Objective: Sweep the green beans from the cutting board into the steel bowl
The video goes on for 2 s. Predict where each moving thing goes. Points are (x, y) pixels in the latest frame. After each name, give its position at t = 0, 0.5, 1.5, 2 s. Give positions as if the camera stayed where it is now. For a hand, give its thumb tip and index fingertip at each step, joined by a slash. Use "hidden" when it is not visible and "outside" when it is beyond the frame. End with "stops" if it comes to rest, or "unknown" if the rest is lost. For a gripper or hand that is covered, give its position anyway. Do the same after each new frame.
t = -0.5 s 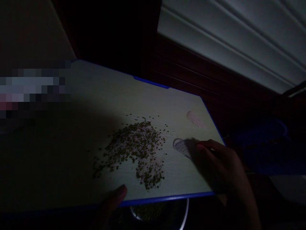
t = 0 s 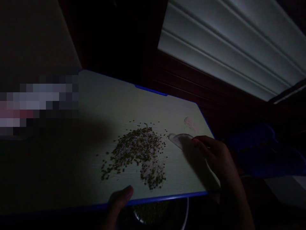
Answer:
clear plastic spoon: (182, 140) (195, 130) (191, 121) (191, 129)
right hand: (196, 141)/(192, 143) (200, 131)/(200, 135) (193, 123)/(194, 120) (196, 129)/(196, 125)

